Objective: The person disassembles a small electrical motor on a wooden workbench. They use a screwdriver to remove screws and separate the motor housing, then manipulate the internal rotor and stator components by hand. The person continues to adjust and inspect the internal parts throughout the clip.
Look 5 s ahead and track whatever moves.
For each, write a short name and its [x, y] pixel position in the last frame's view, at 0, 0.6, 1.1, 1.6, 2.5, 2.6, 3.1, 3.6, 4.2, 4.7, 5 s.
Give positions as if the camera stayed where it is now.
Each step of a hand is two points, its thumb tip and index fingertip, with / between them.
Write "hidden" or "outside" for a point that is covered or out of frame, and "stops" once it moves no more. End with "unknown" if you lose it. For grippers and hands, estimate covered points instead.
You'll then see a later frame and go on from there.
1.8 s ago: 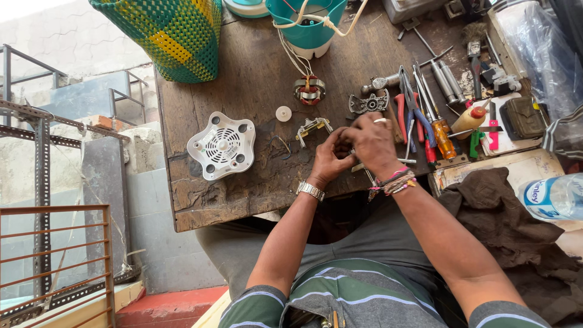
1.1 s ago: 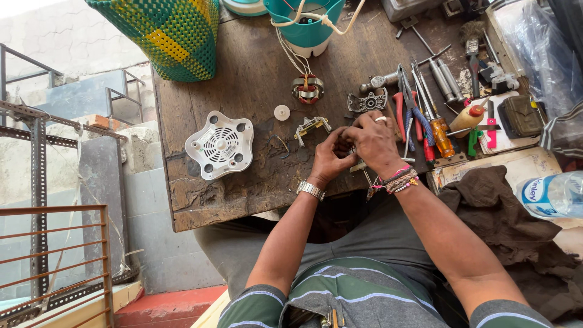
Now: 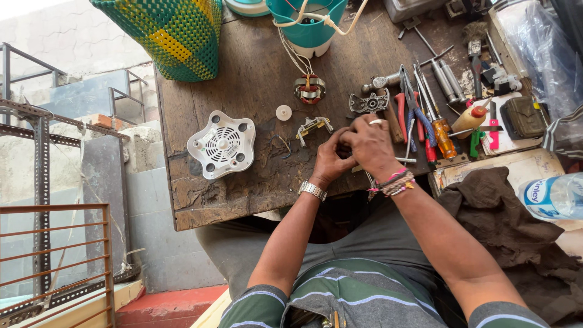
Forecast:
small dark sandpaper piece: hidden [363, 133] [362, 138] [358, 139] [355, 138] [356, 138] [356, 138] [355, 138] [375, 168] [378, 158] [381, 152]
right hand: [348, 145]/[345, 141] [366, 133]/[366, 128] [363, 136]/[362, 131] [361, 137]/[359, 134] [358, 139]/[356, 134] [359, 138]/[357, 133] [359, 138]/[357, 133] [360, 137]/[357, 133] [377, 165]/[376, 162] [364, 173]/[365, 168] [370, 168]/[369, 164]

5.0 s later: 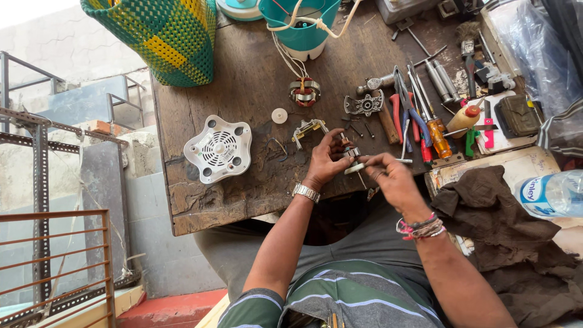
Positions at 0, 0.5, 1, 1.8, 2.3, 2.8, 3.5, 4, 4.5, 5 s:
small dark sandpaper piece: [377, 153] [381, 142] [375, 136] [355, 138] [353, 137] [348, 141] [353, 142] stops
right hand: [367, 169]/[366, 165] [390, 133]/[380, 130] [379, 135]/[379, 131] [359, 140]/[358, 132] [358, 136]/[356, 129] [352, 139]/[347, 135] [361, 138]/[352, 133] [359, 137]/[352, 133] [364, 136]/[354, 131] [366, 136]/[355, 132]

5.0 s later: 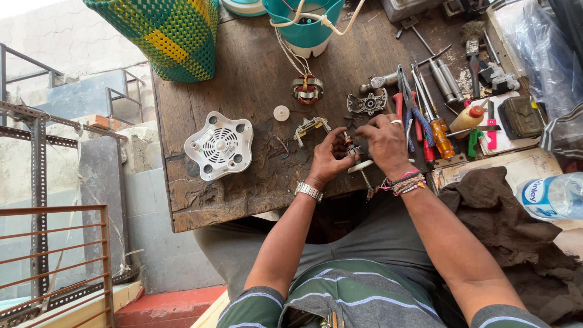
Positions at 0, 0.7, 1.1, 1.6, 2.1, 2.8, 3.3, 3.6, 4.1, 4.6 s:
small dark sandpaper piece: [360, 140] [353, 142] [358, 141] [348, 140] [352, 140] [357, 136] [356, 138] [343, 143] stops
right hand: [370, 134]/[359, 131] [360, 139]/[351, 136] [364, 137]/[357, 134] [352, 140]/[349, 137] [358, 138]/[353, 134] [367, 135]/[359, 132] [366, 136]/[358, 134] [353, 145]/[345, 142] stops

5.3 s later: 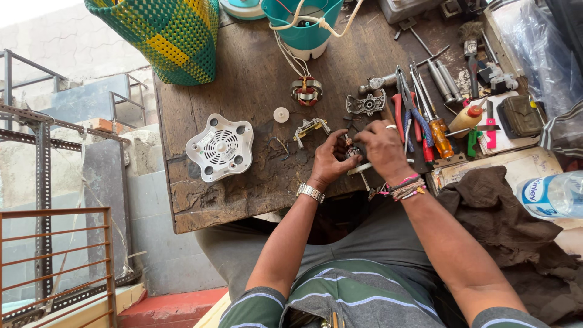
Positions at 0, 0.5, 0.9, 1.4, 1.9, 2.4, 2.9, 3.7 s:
small dark sandpaper piece: [357, 142] [355, 142] [344, 145] [344, 145] [345, 145] [342, 146] [342, 145] [357, 140]
right hand: [365, 140]/[357, 137] [363, 138]/[355, 136] [355, 145]/[348, 141] [355, 146]/[348, 143] [357, 144]/[348, 142] [352, 148]/[345, 144] [352, 144]/[344, 143] [365, 136]/[358, 133]

